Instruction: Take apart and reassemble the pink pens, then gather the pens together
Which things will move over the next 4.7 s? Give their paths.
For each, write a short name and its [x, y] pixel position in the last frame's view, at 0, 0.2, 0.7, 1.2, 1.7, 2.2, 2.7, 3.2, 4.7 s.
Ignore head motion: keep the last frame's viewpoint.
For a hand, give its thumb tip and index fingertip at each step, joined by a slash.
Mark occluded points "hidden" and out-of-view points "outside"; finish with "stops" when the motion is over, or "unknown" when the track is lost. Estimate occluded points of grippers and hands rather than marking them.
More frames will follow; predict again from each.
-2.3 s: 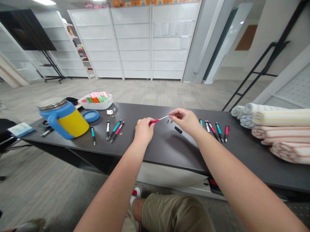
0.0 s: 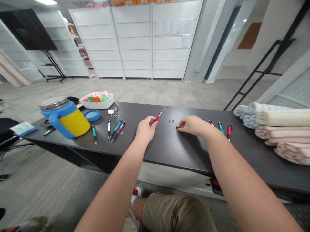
pink pen barrel with refill: [156, 119] [157, 119] [157, 121] [158, 122] [161, 123] [162, 124] [162, 124] [161, 125] [165, 122]
black pen grip section: [178, 128] [177, 122] [178, 115] [176, 117] [174, 120] [173, 120] [173, 122] [172, 121] [177, 117]
left hand: [157, 122]/[158, 121] [156, 123]/[157, 122] [156, 124]/[158, 123] [158, 125]/[160, 123] [161, 125]/[164, 124] [162, 126]/[164, 125] [164, 126]/[166, 126] [162, 127]/[165, 125] [167, 126]/[170, 126]
right hand: [179, 130]/[180, 129] [177, 125]/[178, 124] [175, 118]/[175, 115] [174, 120]/[173, 118] [170, 123]/[170, 122] [169, 124]/[168, 124] [168, 125]/[167, 125] [169, 125]/[168, 124] [167, 120]/[167, 120]

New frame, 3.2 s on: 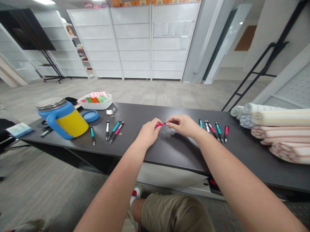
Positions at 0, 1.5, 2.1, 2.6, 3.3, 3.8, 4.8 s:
black pen grip section: [170, 122] [175, 118] [176, 118] [175, 115] [173, 111] [166, 117] [165, 124]
right hand: [167, 125]/[166, 125] [164, 121]/[165, 121] [165, 121]/[165, 122] [170, 113]/[170, 114] [176, 109]/[173, 108] [169, 117]/[167, 115] [167, 122]/[166, 122]

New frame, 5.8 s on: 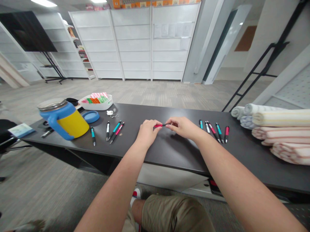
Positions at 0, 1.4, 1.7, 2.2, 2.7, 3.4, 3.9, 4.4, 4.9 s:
pink pen barrel with refill: [158, 126] [160, 127] [156, 122] [151, 121] [153, 124] [156, 125] [157, 126] [156, 126] [154, 126]
black pen grip section: [166, 125] [166, 127] [161, 116] [154, 114] [161, 120] [162, 123] stops
small metal pen tip: [171, 122] [171, 122] [171, 122] [172, 121] [168, 118] [165, 123] stops
left hand: [161, 128]/[162, 127] [163, 128]/[164, 129] [158, 122]/[159, 123] [153, 119]/[154, 120] [157, 124]/[158, 123] [162, 125]/[163, 123] stops
right hand: [166, 127]/[166, 127] [167, 128]/[167, 131] [173, 117]/[172, 121] [173, 121]/[174, 121] [169, 120]/[169, 118] [166, 124]/[166, 124] [167, 123]/[168, 126] [166, 124]/[169, 128] [165, 120]/[171, 127]

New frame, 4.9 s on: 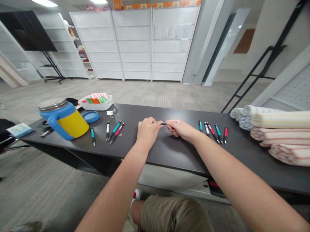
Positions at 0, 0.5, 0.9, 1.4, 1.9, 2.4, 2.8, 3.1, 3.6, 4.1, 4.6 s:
pink pen barrel with refill: [154, 127] [151, 127] [147, 122] [151, 118] stops
black pen grip section: [163, 124] [147, 113] [139, 114] [141, 114] stops
small metal pen tip: [166, 124] [146, 108] [135, 111] [136, 113] stops
left hand: [162, 126]/[163, 124] [150, 115]/[153, 118] [142, 113]/[143, 115] [145, 114]/[144, 114] stops
right hand: [165, 121]/[171, 128] [167, 123]/[167, 119] [166, 123]/[166, 122] [162, 125]/[164, 122] [163, 123]/[165, 121] [163, 121]/[165, 121] [163, 122]/[164, 122] [163, 122]/[164, 124] stops

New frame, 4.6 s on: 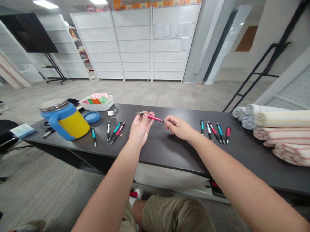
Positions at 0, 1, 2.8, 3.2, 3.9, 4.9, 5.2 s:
pink pen barrel with refill: [154, 118] [153, 121] [197, 128] hidden hidden hidden hidden
small dark pen end cap: [164, 121] [163, 128] [196, 137] hidden hidden hidden hidden
pink pen with black grip: [118, 133] [118, 133] [129, 127] [155, 132] [168, 128] [162, 119] [159, 118]
left hand: [147, 114]/[146, 114] [148, 115]/[148, 114] [128, 128]/[127, 129] [157, 121]/[158, 126] [173, 130]/[168, 129] [155, 115]/[153, 120] [152, 114]/[150, 120]
right hand: [165, 122]/[165, 125] [162, 130]/[161, 130] [194, 120]/[199, 121] unknown

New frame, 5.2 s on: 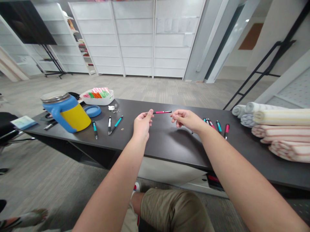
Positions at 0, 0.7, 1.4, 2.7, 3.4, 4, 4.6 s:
pink pen with black grip: [160, 112] [152, 111] [152, 112] [165, 119] [166, 119] [169, 119] [170, 117]
left hand: [154, 109]/[151, 115] [144, 107]/[147, 113] [144, 108]/[147, 113] [155, 110]/[156, 110] [158, 111]/[159, 112] [158, 116]/[156, 117] [158, 123]/[157, 123]
right hand: [171, 116]/[171, 118] [175, 120]/[174, 120] [177, 123]/[175, 120] [167, 117]/[166, 123] [165, 120]/[168, 123] [165, 121]/[169, 121] [167, 119]/[170, 120]

